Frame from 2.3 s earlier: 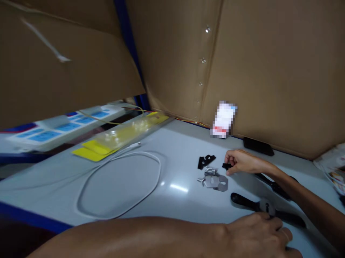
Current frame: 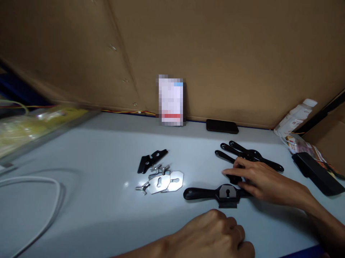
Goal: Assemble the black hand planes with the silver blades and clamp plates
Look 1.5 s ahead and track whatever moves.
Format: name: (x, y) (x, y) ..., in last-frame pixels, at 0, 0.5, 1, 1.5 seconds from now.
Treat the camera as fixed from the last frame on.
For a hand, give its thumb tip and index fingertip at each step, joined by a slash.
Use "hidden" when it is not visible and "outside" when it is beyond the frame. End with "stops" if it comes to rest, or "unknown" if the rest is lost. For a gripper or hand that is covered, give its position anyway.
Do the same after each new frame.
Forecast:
black clamp plate: (233, 178) (225, 176) (225, 164) (228, 186)
right hand: (242, 182)/(225, 175) (234, 178)/(232, 176) (241, 170)/(233, 172) (236, 180)/(243, 191)

